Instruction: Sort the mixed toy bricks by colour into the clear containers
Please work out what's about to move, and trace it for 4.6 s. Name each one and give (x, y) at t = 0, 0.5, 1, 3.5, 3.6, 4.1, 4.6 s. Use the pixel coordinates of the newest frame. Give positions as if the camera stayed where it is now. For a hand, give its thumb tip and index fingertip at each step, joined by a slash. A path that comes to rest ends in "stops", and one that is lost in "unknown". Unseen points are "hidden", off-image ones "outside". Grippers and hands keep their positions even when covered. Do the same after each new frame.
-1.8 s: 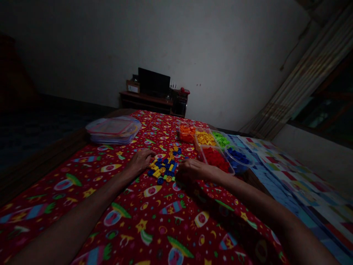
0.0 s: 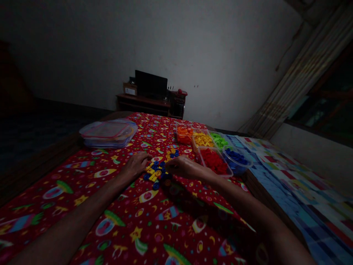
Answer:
left hand: (148, 159)/(152, 160) (146, 159)/(150, 160) (147, 159)/(149, 160) (146, 159)/(150, 159) (147, 159)/(151, 160) (152, 163)/(155, 161) (157, 164)/(161, 160)
right hand: (169, 171)/(169, 174) (216, 137)/(217, 140) (215, 137)/(216, 134) unknown

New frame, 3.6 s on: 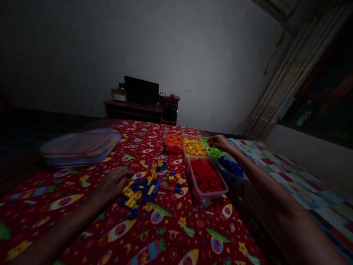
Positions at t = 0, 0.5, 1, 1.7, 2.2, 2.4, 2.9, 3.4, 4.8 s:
handful of blue bricks: (143, 191) (143, 191) (143, 191) (143, 191) (143, 191) (143, 191) (146, 184) (146, 178) (148, 195)
left hand: (128, 177)/(134, 176) (132, 182)/(138, 178) (140, 183)/(145, 176) (134, 180)/(141, 174) (128, 189)/(138, 187) (130, 190)/(137, 189) (150, 178)/(148, 181) (147, 171)/(144, 175) (124, 196)/(128, 193)
right hand: (211, 143)/(207, 143) (148, 184)/(141, 183) (157, 175)/(150, 173) (170, 165)/(168, 168) (175, 176)/(173, 174) (174, 176)/(172, 176) (144, 172)/(144, 179) (127, 187)/(133, 184) (154, 197)/(150, 195)

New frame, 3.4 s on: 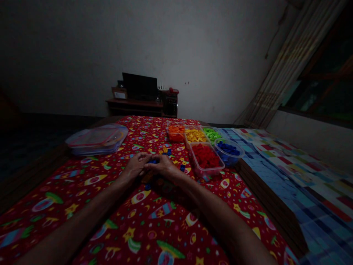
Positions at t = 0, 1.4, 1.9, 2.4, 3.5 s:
handful of blue bricks: (154, 161) (156, 175) hidden hidden (156, 162)
left hand: (154, 154)/(152, 159) (138, 175)/(140, 174) (149, 173)/(152, 174) (137, 162)/(140, 160) (149, 159)/(149, 157)
right hand: (140, 166)/(143, 165) (162, 175)/(159, 174) (156, 179)/(154, 175) (157, 172)/(153, 172) (154, 150)/(155, 158)

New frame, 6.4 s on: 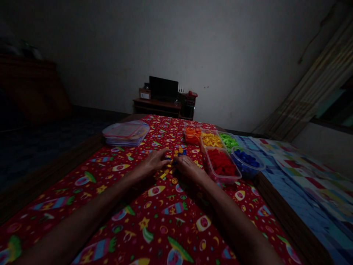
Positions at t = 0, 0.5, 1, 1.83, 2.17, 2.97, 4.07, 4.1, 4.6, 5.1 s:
handful of blue bricks: (176, 163) (175, 159) (204, 155) (247, 148) hidden hidden hidden hidden hidden hidden
few blue bricks: (183, 153) (183, 153) (183, 153) (183, 153) (183, 153) hidden (188, 151) (190, 152) hidden hidden
left hand: (169, 161)/(171, 153) (174, 157)/(172, 151) (155, 153)/(158, 154) (153, 156)/(156, 156) stops
right hand: (177, 167)/(174, 163) (174, 163)/(169, 160) (180, 169)/(176, 169) (244, 147)/(244, 148) (205, 141)/(204, 145) unknown

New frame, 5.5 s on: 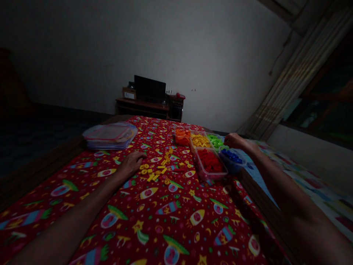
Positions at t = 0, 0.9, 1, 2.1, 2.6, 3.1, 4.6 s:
right hand: (225, 144)/(224, 147) (189, 168)/(184, 166) (188, 165)/(183, 161) (173, 151)/(172, 154) unknown

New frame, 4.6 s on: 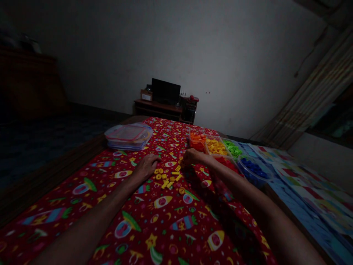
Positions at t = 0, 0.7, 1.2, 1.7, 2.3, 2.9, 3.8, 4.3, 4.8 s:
few yellow bricks: (182, 160) (215, 140) hidden hidden hidden hidden hidden hidden hidden
handful of yellow bricks: (178, 169) (178, 169) (178, 169) (178, 169) (186, 168) (174, 165) (222, 141) hidden hidden
left hand: (157, 161)/(161, 162) (157, 162)/(161, 163) (158, 162)/(161, 163) (161, 171)/(163, 172) (166, 179)/(166, 180) (174, 166)/(170, 156) (156, 179)/(160, 171) (158, 175)/(160, 176) (162, 176)/(165, 178)
right hand: (187, 161)/(185, 163) (213, 142)/(211, 139) (181, 162)/(177, 163) (190, 165)/(187, 166) (190, 165)/(186, 163) (172, 171)/(167, 166) (219, 141)/(217, 139) unknown

